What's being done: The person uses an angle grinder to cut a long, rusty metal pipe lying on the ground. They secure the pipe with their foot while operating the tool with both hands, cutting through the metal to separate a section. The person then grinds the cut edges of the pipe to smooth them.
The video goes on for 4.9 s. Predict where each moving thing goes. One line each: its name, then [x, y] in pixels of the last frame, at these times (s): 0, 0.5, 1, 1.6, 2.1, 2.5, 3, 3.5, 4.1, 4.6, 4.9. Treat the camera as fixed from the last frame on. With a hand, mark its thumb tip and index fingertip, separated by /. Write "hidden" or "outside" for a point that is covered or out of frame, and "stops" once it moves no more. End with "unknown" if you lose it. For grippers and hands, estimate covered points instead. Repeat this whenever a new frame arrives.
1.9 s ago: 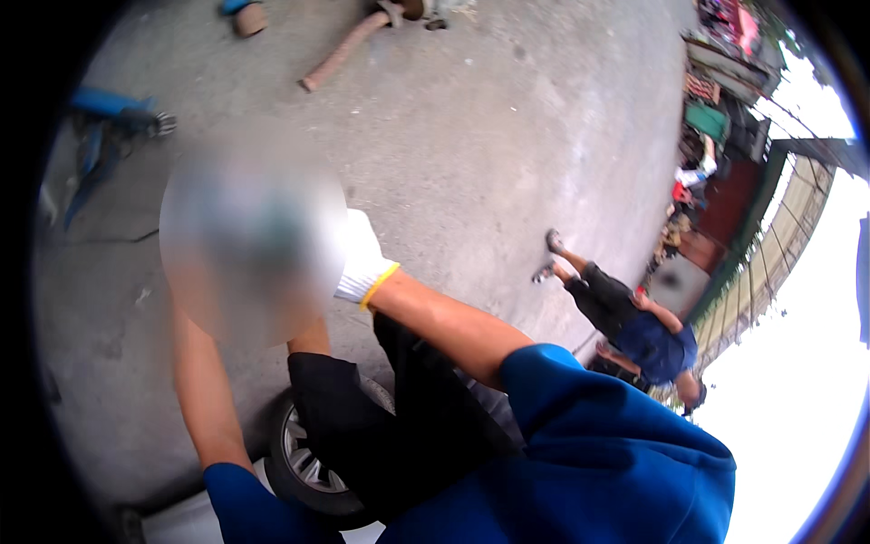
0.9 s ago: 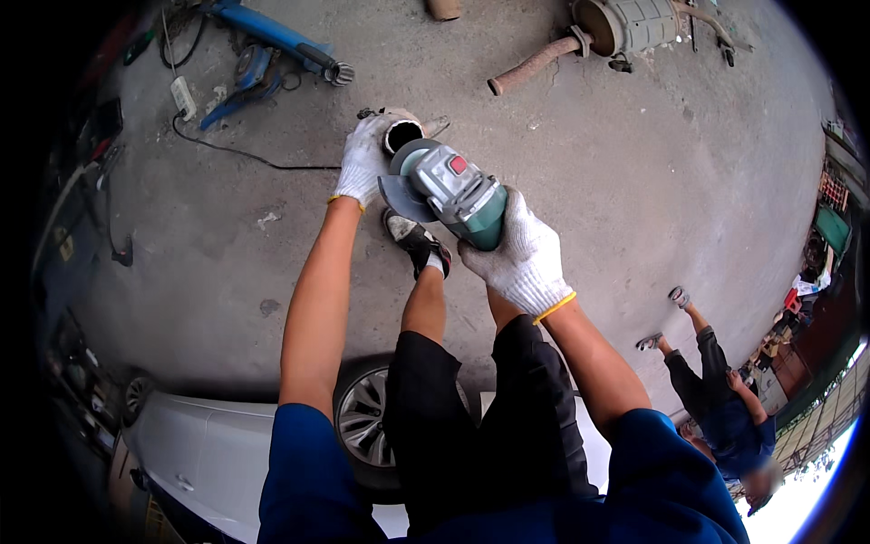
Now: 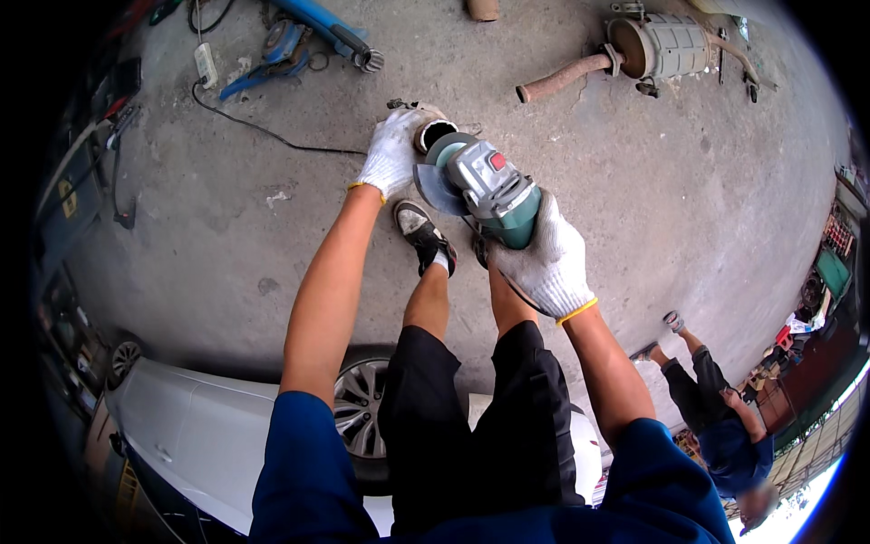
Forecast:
green angle grinder: [492, 192] [496, 186] [530, 197] [507, 183] [512, 165] [522, 168] [524, 159] [527, 156] stops
short rusty exhaust section: [430, 129] [430, 129] [442, 115] [445, 107] [444, 107] [448, 116] stops
left hand: [432, 145]/[436, 119] [433, 148]/[438, 119] [460, 133]/[449, 86] [455, 122]/[451, 81] [447, 127]/[449, 79] [447, 132]/[457, 85] [452, 139]/[459, 88] [453, 145]/[460, 92] [451, 143]/[461, 95] [457, 148]/[457, 86] [455, 147]/[457, 86]
right hand: [493, 240]/[528, 190] [498, 236]/[533, 190] [516, 240]/[554, 205] [502, 231]/[540, 188] [508, 216]/[544, 176] [522, 217]/[554, 174] [533, 212]/[562, 160] [537, 208]/[565, 157] [546, 202]/[567, 153] stops

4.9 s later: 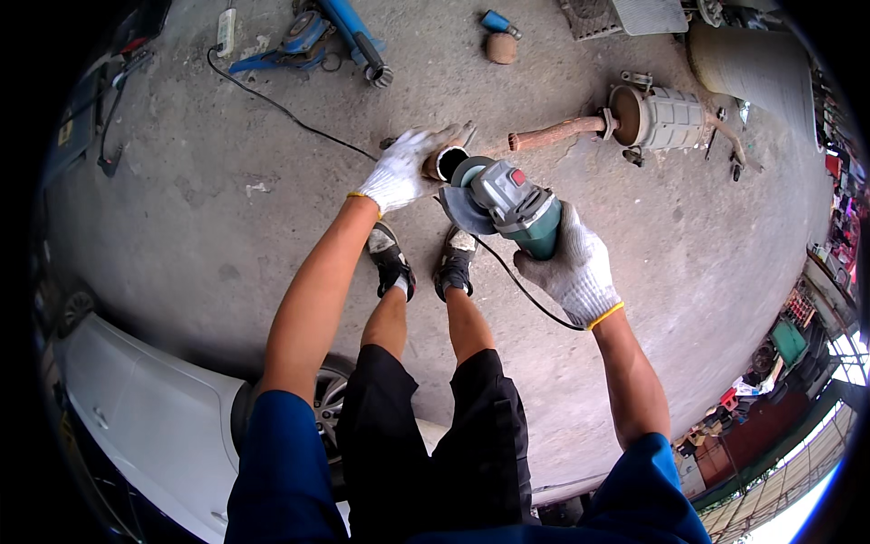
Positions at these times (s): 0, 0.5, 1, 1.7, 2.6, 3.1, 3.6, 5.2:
green angle grinder: [513, 204] [509, 224] [449, 234] [444, 223] [447, 220] [493, 270] [525, 312] [589, 315]
short rusty exhaust section: [440, 156] [433, 154] [427, 152] [415, 142] [409, 138] [412, 127] [428, 13] [528, 185]
muffler with long rusty pipe: [647, 118] [647, 118] [647, 118] [647, 118] [647, 118] [647, 118] [647, 118] [676, 175]
left hand: [441, 183]/[458, 124] [438, 179]/[444, 127] [427, 179]/[446, 142] [422, 175]/[443, 137] [414, 171]/[433, 132] [435, 158]/[429, 120] [426, 46]/[436, 20] [615, 191]/[618, 199]
right hand: [522, 257]/[551, 211] [502, 274]/[538, 231] [430, 279]/[479, 252] [425, 269]/[474, 246] [428, 263]/[477, 242] [460, 291]/[497, 281] [514, 309]/[519, 306] [597, 315]/[585, 302]

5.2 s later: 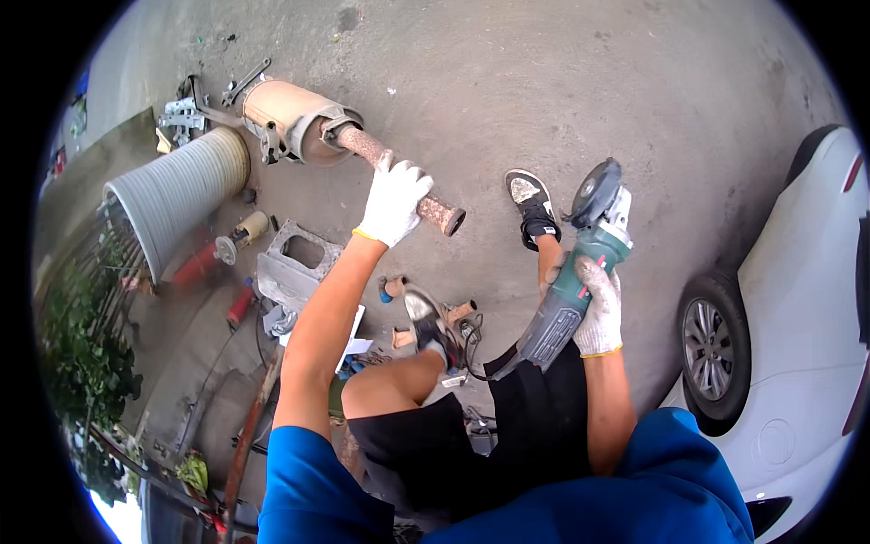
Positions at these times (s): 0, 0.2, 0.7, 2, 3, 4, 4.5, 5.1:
green angle grinder: [587, 265] [579, 300] [623, 133] [571, 153] [570, 185] [559, 193] [557, 197] [556, 212]
muffler with long rusty pipe: [319, 132] [336, 73] outside outside outside outside outside outside
left hand: [419, 205]/[425, 191] [441, 134]/[447, 108] outside [491, 38]/[502, 10] [491, 45]/[504, 20] [501, 71]/[510, 32] [500, 77]/[509, 40] [494, 89]/[508, 44]
right hand: [582, 266]/[574, 255] [557, 304]/[566, 287] [569, 206]/[634, 176] [526, 222]/[582, 196] [526, 245]/[584, 212] [511, 255]/[571, 218] [507, 256]/[561, 222] [512, 271]/[560, 241]

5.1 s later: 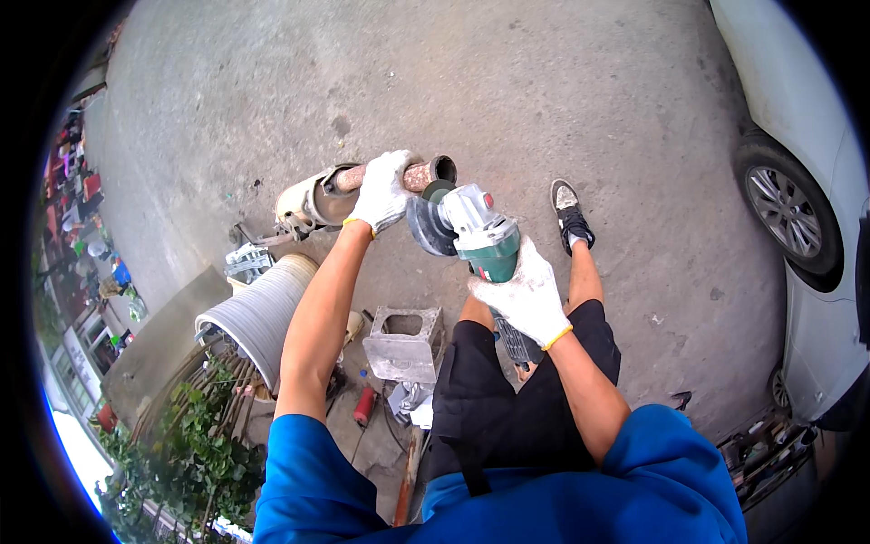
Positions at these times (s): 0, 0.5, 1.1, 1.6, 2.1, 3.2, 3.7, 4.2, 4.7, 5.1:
green angle grinder: [483, 239] [496, 242] [497, 239] [489, 226] stops
left hand: [429, 192]/[418, 162] [419, 188]/[419, 167] [421, 176]/[424, 158] [431, 189]/[430, 163] [427, 189]/[431, 168] stops
right hand: [473, 281]/[502, 248] [484, 279]/[511, 247] [479, 262]/[503, 241] [476, 256]/[500, 230] stops

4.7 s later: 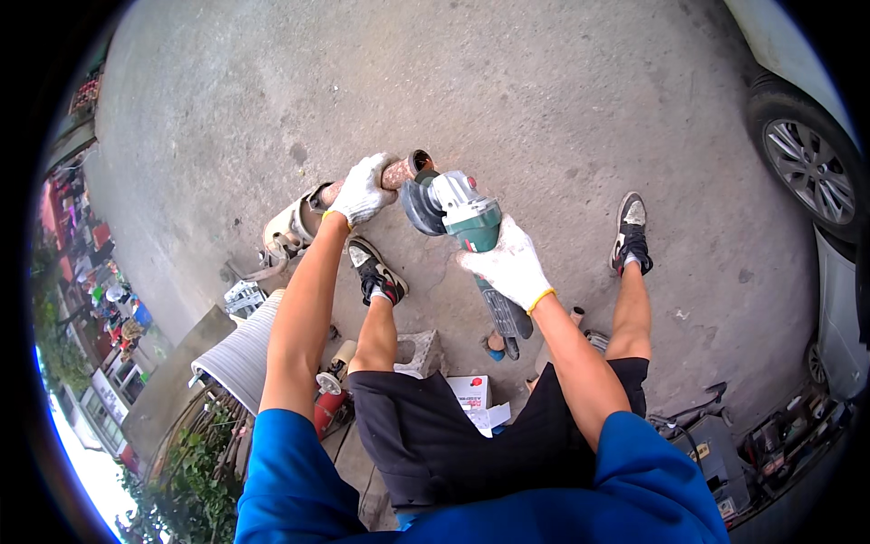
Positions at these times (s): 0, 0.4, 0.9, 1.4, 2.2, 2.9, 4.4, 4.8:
green angle grinder: [470, 220] [472, 216] [471, 217] [472, 217] [475, 232] [470, 217] [459, 206] [461, 206]
muffler with long rusty pipe: [313, 212] [313, 214] [313, 214] [314, 216] [313, 209] [313, 216] [344, 215] [342, 216]
left hand: [398, 192]/[398, 163] [396, 190]/[399, 162] [403, 197]/[398, 163] [400, 195]/[401, 165] [391, 192]/[394, 161] [387, 204]/[390, 171] [380, 199]/[394, 172] [377, 197]/[394, 167]
right hand: [460, 256]/[484, 228] [465, 254]/[487, 225] [462, 256]/[485, 227] [466, 255]/[487, 226] [461, 265]/[482, 239] [466, 252]/[479, 229] [461, 244]/[478, 211] [463, 243]/[482, 212]

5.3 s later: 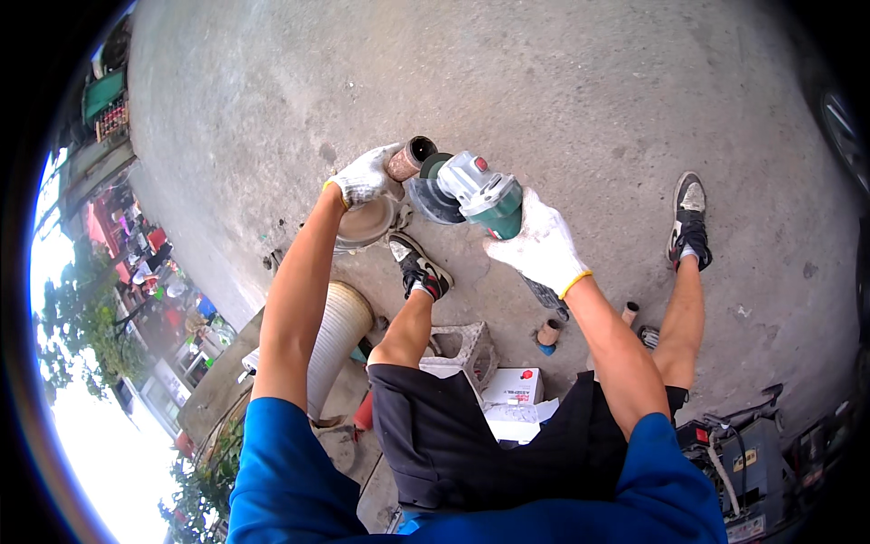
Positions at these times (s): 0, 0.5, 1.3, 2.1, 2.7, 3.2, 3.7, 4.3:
green angle grinder: [488, 200] [486, 199] [482, 197] [481, 197] [506, 211] [537, 224] [567, 234] [621, 229]
muffler with long rusty pipe: [367, 218] [366, 217] [366, 219] [368, 219] [368, 219] [375, 221] [368, 192] [365, 171]
left hand: [400, 195]/[417, 160] [399, 194]/[416, 161] [402, 193]/[419, 156] [405, 194]/[422, 154] [404, 190]/[406, 163] [418, 188]/[411, 162] [408, 146]/[403, 120] [472, 119]/[461, 102]
right hand: [487, 239]/[512, 205] [485, 241]/[512, 204] [481, 241]/[506, 205] [478, 240]/[504, 204] [499, 249]/[526, 217] [530, 261]/[551, 231] [558, 265]/[576, 237] [606, 246]/[615, 230]

